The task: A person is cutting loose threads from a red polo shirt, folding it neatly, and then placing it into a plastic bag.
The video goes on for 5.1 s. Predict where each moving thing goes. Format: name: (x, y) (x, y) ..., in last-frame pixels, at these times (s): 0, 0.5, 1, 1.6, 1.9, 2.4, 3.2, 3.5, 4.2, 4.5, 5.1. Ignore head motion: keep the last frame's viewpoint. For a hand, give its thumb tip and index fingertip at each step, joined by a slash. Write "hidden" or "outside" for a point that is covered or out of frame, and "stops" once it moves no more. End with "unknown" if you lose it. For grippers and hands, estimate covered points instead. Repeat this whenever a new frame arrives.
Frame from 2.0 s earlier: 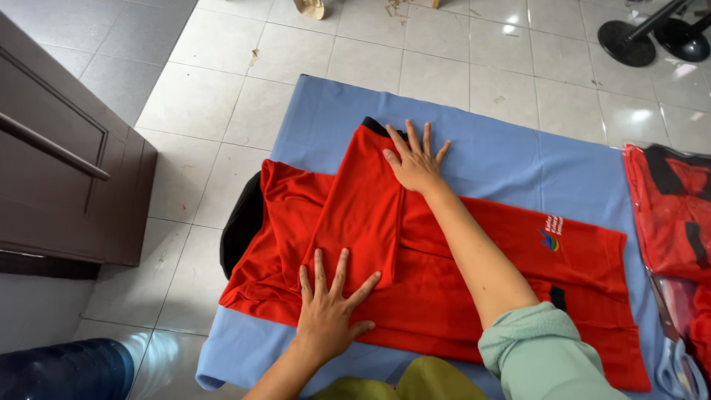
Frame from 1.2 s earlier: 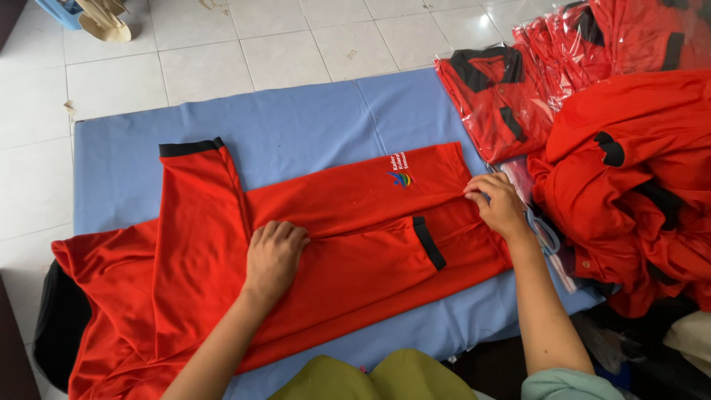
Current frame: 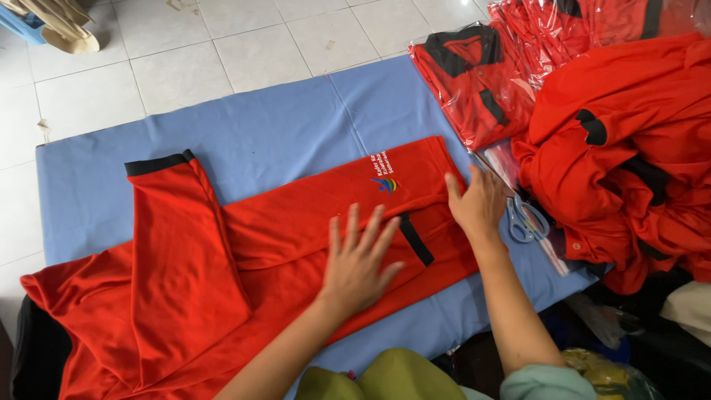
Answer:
red polo shirt with black collar: (250, 267) (253, 269) (234, 283) (233, 283) (227, 287) (237, 282) (130, 328) (135, 328) (118, 324) (125, 314) (249, 319)
left hand: (402, 271)/(398, 225) (359, 215)/(373, 196) (367, 210)/(353, 202) (347, 217)/(329, 192) (337, 184)/(329, 182) (343, 182)/(345, 170) (141, 215)/(155, 224) outside/(25, 281) (0, 282)/(19, 297) (21, 291)/(22, 289) (36, 352)/(58, 310)
right hand: (447, 180)/(468, 169) (431, 191)/(435, 179) (385, 198)/(362, 188) (389, 258)/(389, 221) (383, 287)/(388, 245) (417, 289)/(424, 267) outside outside outside outside (332, 189)/(327, 186)

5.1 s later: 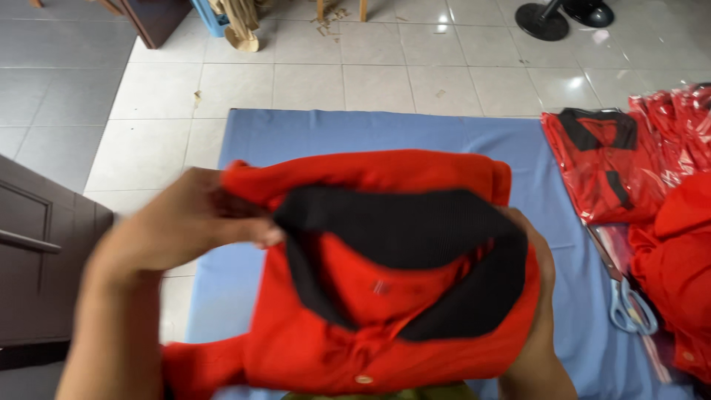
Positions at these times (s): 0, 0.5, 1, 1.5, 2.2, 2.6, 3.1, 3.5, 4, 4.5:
red polo shirt with black collar: (383, 289) (409, 277) (415, 279) (412, 268) (410, 274) (407, 273) (414, 279) stops
left hand: (282, 243)/(280, 223) (358, 222)/(349, 214) (363, 222)/(356, 219) (351, 200)/(350, 192) (348, 281)/(340, 268) (347, 211)/(343, 207) (465, 205)/(457, 203) (471, 192)/(462, 194) (465, 199)/(457, 197) (472, 200)/(461, 198)
right hand: (466, 209)/(457, 206) (470, 211)/(473, 219) (471, 210)/(473, 210) (475, 203)/(472, 200) (470, 269)/(479, 255) (470, 212)/(474, 216) (464, 228)/(469, 227) (477, 221)/(460, 222) (472, 264)/(481, 259) (490, 275)/(493, 269)

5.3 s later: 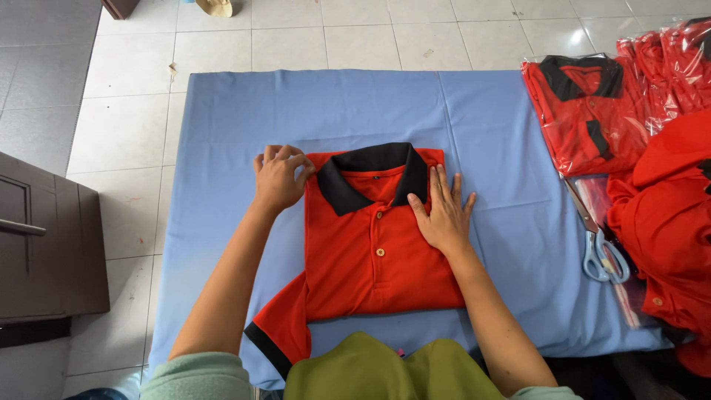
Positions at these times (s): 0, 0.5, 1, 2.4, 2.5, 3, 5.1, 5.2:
left hand: (313, 177)/(309, 176) (314, 163)/(317, 171) (293, 203)/(283, 189) (324, 362)/(322, 318) (330, 364)/(334, 329) (301, 325)/(303, 319) unknown
right hand: (413, 199)/(434, 175) (436, 170)/(443, 177) (433, 180)/(444, 174) (347, 303)/(356, 312) (349, 262)/(359, 275) (289, 242)/(307, 243) (615, 206)/(613, 205) (626, 203)/(622, 203)

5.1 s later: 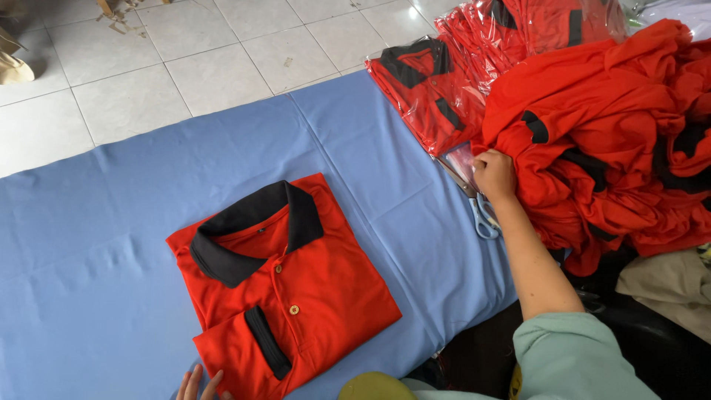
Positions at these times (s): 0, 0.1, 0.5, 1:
clear plastic bag: (467, 167) (470, 164) (500, 155) (444, 112)
right hand: (479, 168)/(477, 168) (486, 163)/(483, 163) (507, 124)/(505, 125) (455, 83)/(457, 87)

